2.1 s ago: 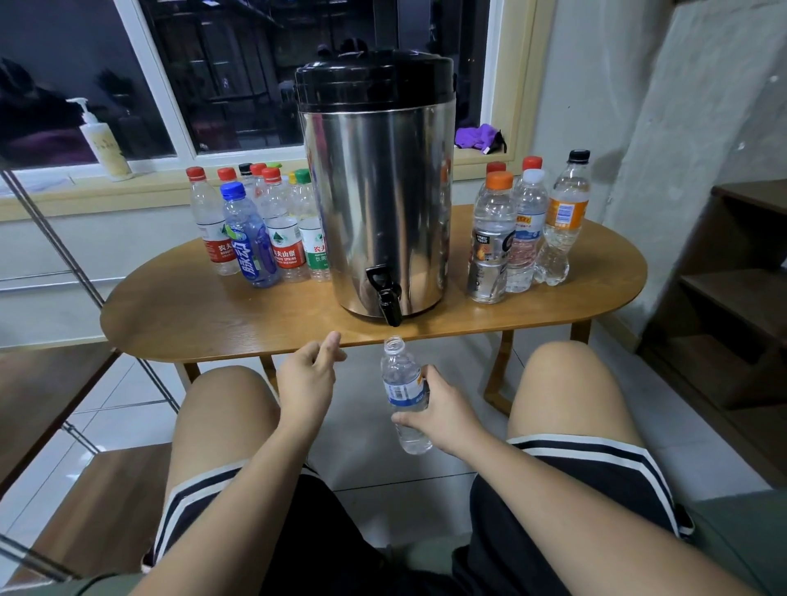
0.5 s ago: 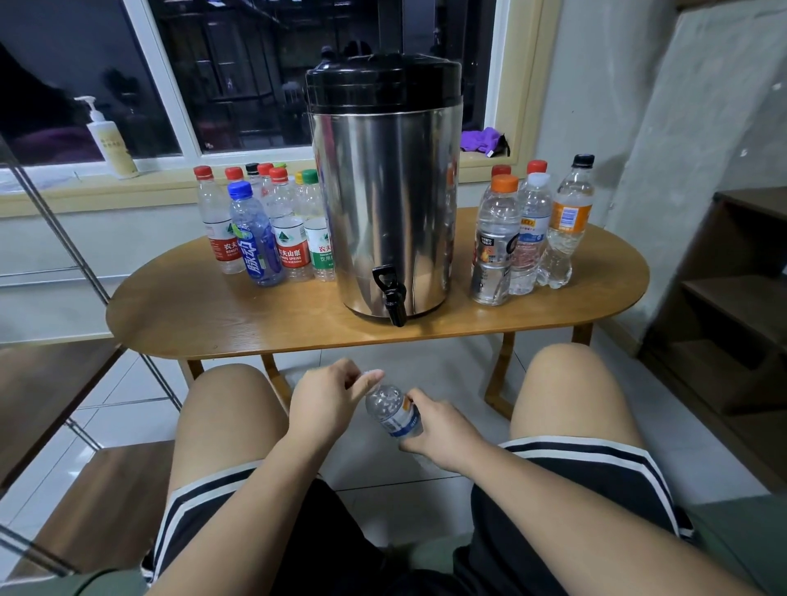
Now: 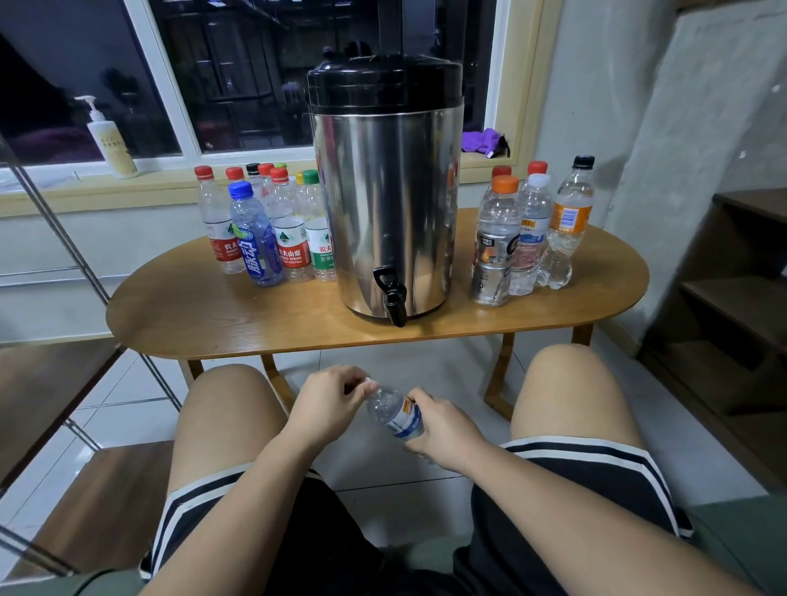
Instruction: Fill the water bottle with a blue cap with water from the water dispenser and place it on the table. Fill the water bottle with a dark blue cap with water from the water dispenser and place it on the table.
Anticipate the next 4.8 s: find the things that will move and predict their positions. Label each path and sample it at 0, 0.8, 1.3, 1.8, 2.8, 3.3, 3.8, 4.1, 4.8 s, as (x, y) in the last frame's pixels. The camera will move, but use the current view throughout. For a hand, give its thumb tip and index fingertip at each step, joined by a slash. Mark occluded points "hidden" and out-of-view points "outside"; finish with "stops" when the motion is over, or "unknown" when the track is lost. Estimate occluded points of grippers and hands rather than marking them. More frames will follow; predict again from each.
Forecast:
clear bottle with blue and white label: (403, 420) (405, 419) (404, 415) (403, 414) (550, 259) (562, 246) stops
pale blue-white bottle cap: (368, 390) (366, 394) (369, 383) (369, 380) (568, 192) (577, 187) stops
left hand: (373, 380)/(371, 382) (373, 394)/(376, 385) (373, 382)/(370, 375) (374, 374)/(365, 374) (367, 369)/(371, 373) (369, 377)/(372, 381) (370, 369)/(371, 373) (340, 322)/(339, 324) (270, 239)/(226, 235)
right hand: (403, 443)/(410, 413) (405, 441)/(409, 409) (403, 439)/(407, 404) (400, 440)/(406, 403) (525, 281)/(555, 256) (538, 261)/(569, 247) (524, 291)/(564, 279) (446, 346)/(468, 340) (429, 370)/(445, 364)

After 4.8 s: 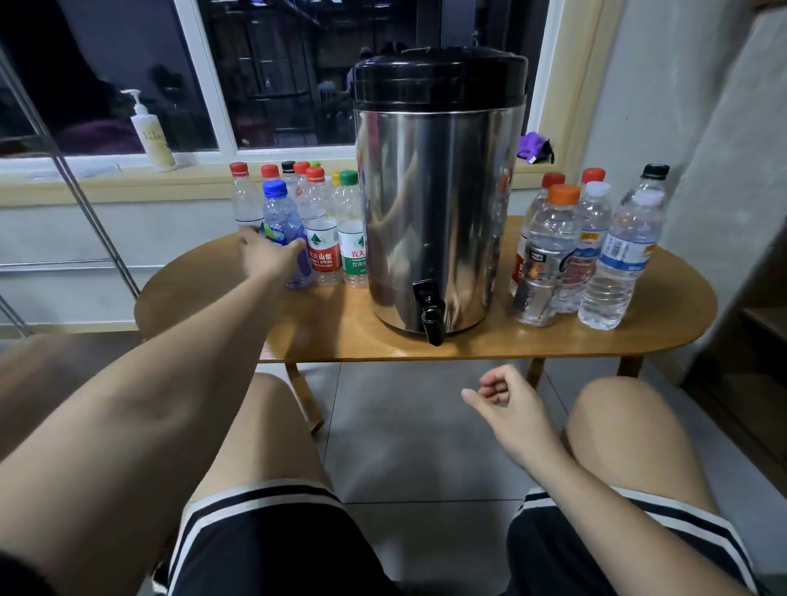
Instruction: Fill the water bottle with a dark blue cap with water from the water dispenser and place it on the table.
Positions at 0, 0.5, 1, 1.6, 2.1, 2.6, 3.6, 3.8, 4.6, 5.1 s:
blue-tinted plastic bottle: (287, 237) (285, 240) (339, 334) (439, 438) (440, 438) (443, 430) (458, 411) (460, 412) (445, 410) (446, 412)
dark blue bottle cap: (274, 188) (265, 188) (304, 275) (416, 375) (396, 404) (400, 400) (399, 342) (399, 341) (398, 335) (397, 330)
left hand: (302, 242)/(258, 235) (305, 236)/(266, 227) (357, 340)/(308, 314) (423, 400)/(415, 384) (402, 397)/(408, 381) (412, 392)/(401, 369) (385, 301)/(407, 282) (402, 283)/(423, 274) (410, 290)/(422, 297) (412, 306)/(424, 309)
right hand: (464, 394)/(482, 389) (461, 395)/(477, 390) (442, 402)/(458, 392) (425, 458)/(436, 411) (434, 470)/(442, 413) (438, 462)/(447, 406) (438, 434)/(463, 397) (437, 435)/(464, 398) (425, 429)/(453, 399) (425, 430)/(454, 399)

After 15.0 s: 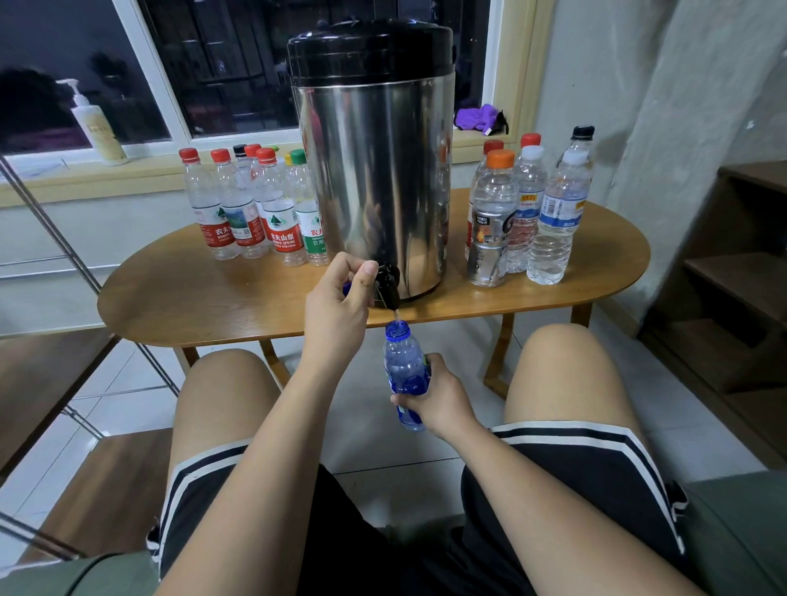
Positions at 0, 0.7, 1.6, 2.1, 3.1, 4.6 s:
blue-tinted plastic bottle: (407, 375) (407, 374) (406, 374) (406, 374) (406, 371) (389, 402)
dark blue bottle cap: (347, 289) (346, 279) (346, 281) (345, 282) (346, 260) (362, 361)
left hand: (369, 261)/(369, 284) (368, 253)/(365, 279) (369, 255)/(367, 280) (369, 255)/(366, 281) (371, 238)/(364, 266) (384, 368)/(368, 354)
right hand: (391, 394)/(417, 364) (391, 395)/(416, 365) (393, 395)/(417, 364) (392, 395)/(417, 365) (392, 392)/(416, 360) (380, 430)/(400, 396)

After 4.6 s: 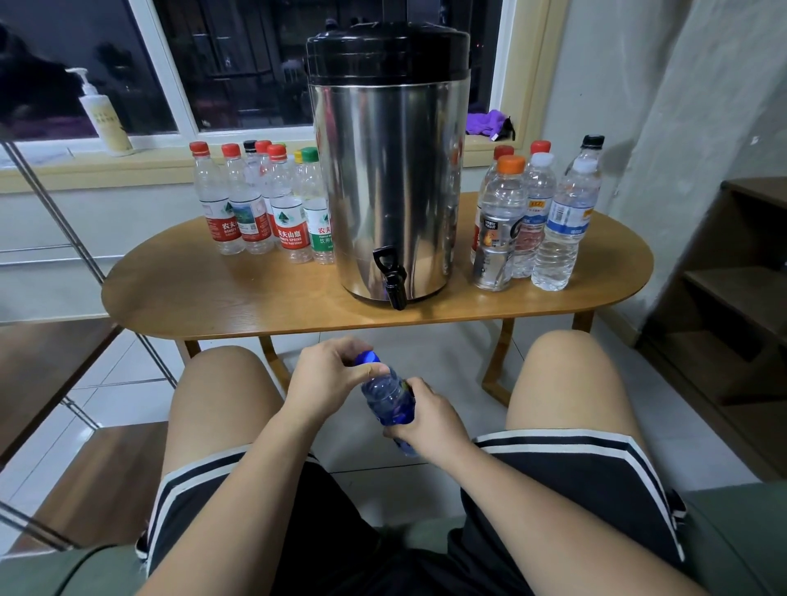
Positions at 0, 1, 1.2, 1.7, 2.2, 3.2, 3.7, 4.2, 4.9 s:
blue-tinted plastic bottle: (391, 402) (389, 396) (391, 393) (396, 387) (399, 378) (425, 342) (538, 244) (542, 240) (540, 228)
dark blue bottle cap: (366, 360) (364, 364) (368, 356) (374, 348) (372, 339) (410, 291) (553, 186) (557, 184) (553, 173)
left hand: (388, 368)/(372, 353) (380, 362)/(358, 362) (372, 372)/(384, 349) (389, 356)/(377, 340) (383, 342)/(377, 336) (370, 325)/(372, 314) (370, 356)/(371, 367) (368, 366)/(371, 374) (352, 328)/(353, 337)
right hand: (382, 430)/(402, 396) (381, 426)/(401, 391) (380, 421)/(401, 384) (383, 414)/(406, 378) (387, 406)/(408, 366) (413, 371)/(431, 329) (511, 260)/(548, 240) (517, 264)/(572, 238) (506, 268)/(544, 242)

